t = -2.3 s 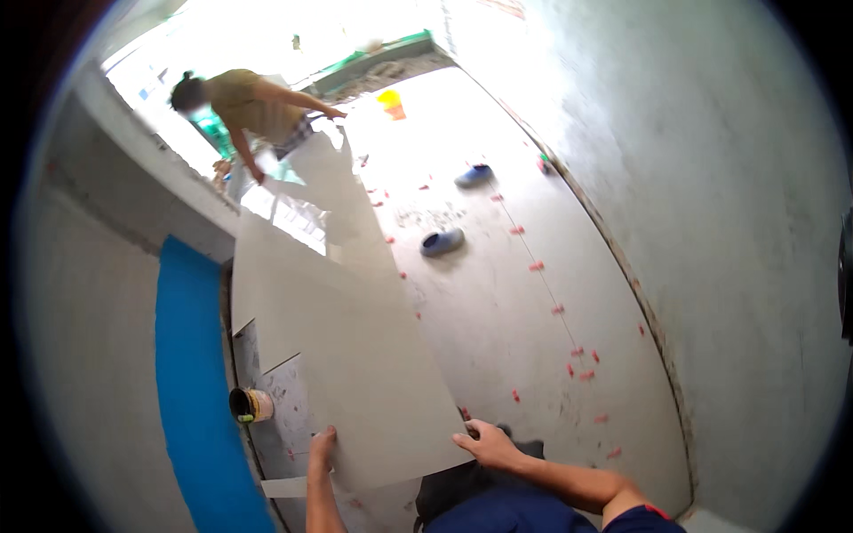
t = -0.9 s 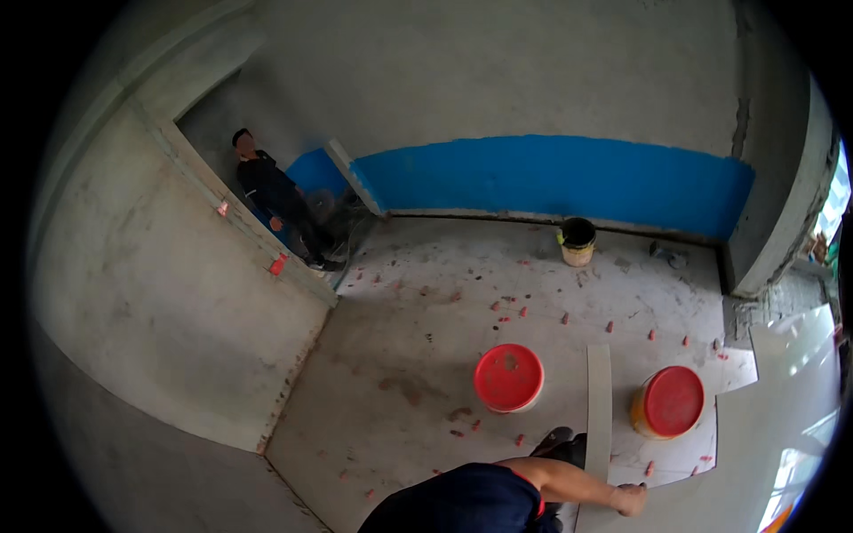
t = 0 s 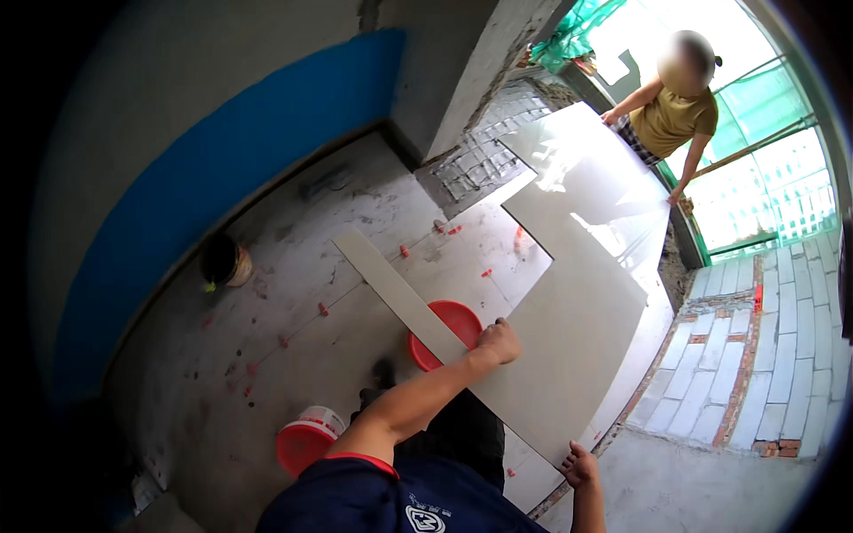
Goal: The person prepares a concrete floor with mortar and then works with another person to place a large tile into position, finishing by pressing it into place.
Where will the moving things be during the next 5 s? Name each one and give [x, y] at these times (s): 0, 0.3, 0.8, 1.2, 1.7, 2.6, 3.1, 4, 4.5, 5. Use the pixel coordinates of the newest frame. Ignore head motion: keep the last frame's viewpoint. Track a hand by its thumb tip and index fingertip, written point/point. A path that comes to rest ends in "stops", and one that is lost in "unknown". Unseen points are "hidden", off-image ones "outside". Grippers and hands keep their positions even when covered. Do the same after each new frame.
large notched white tile: [593, 266] [600, 233] [607, 216] [612, 201] [608, 178] [589, 152] [581, 158] [544, 169] [524, 172] [516, 173]
left hand: [510, 340]/[496, 327] [519, 294]/[502, 285] [545, 291]/[524, 278] [559, 268]/[536, 255] [564, 225]/[547, 219] [564, 187]/[551, 187] [548, 192]/[538, 191] [506, 202]/[498, 203] [490, 206]/[482, 209] [478, 202]/[471, 205]
right hand: [573, 444]/[564, 444] [578, 403]/[566, 406] [577, 399]/[572, 392] [598, 371]/[594, 365] [614, 303]/[605, 311] [611, 259]/[605, 276] [597, 252]/[594, 269] [551, 259]/[545, 276] [528, 252]/[525, 268] [511, 257]/[509, 272]

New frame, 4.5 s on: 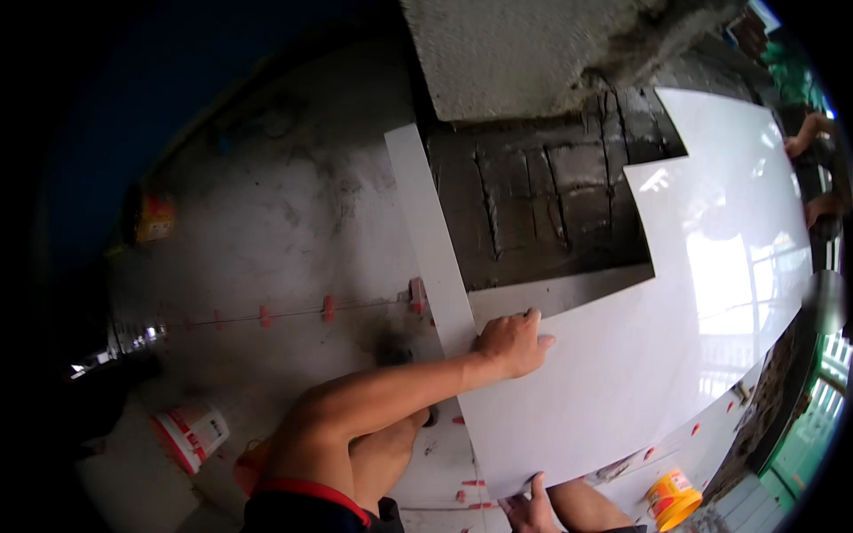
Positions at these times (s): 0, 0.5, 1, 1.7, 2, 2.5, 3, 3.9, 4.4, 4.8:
large notched white tile: [696, 290] [678, 287] [671, 273] [645, 249] [637, 237] [641, 228] [635, 238] [609, 226] [598, 227] [602, 224]
left hand: [548, 341]/[527, 331] [536, 299]/[520, 288] [543, 267]/[527, 253] [540, 219]/[527, 216] [534, 209]/[522, 198] [525, 183]/[520, 183] [521, 148]/[507, 152] [509, 119]/[493, 118] stops
right hand: [543, 471]/[523, 472] [519, 438]/[500, 447] [521, 417]/[503, 428] [511, 378]/[497, 387] [505, 361]/[492, 370] [502, 346]/[492, 356] [504, 330]/[480, 329] [486, 311]/[483, 319] [488, 307]/[483, 318] [495, 304]/[487, 321]

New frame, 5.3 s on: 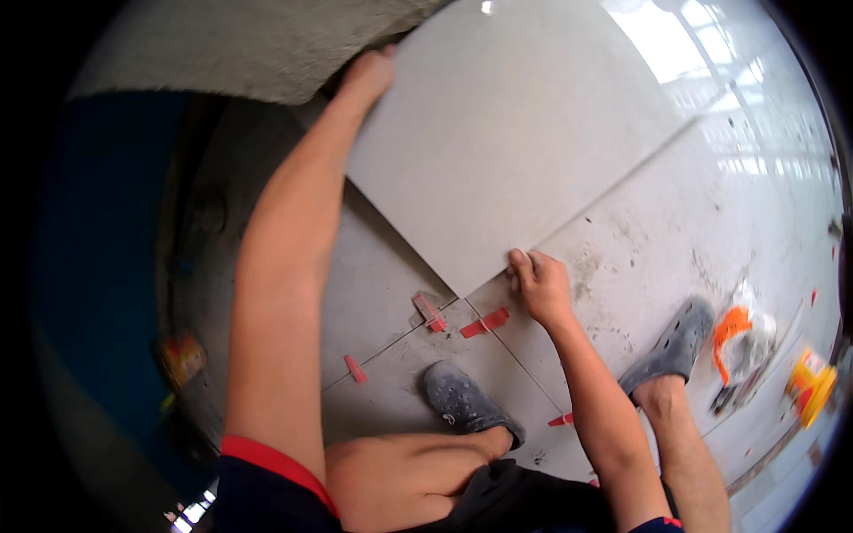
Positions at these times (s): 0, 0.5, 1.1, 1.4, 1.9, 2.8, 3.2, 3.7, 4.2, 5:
large notched white tile: [580, 47] [574, 18] [587, 12] [592, 10] [582, 17] [585, 13] [588, 20] [569, 17] stops
left hand: [392, 46]/[378, 63] [401, 51]/[387, 61] [399, 57]/[391, 69] [398, 66]/[393, 76] [399, 62]/[397, 58] [419, 66]/[420, 68] [413, 70]/[415, 70] [414, 73]/[414, 72] [401, 80]/[401, 82] [404, 94]/[379, 69]

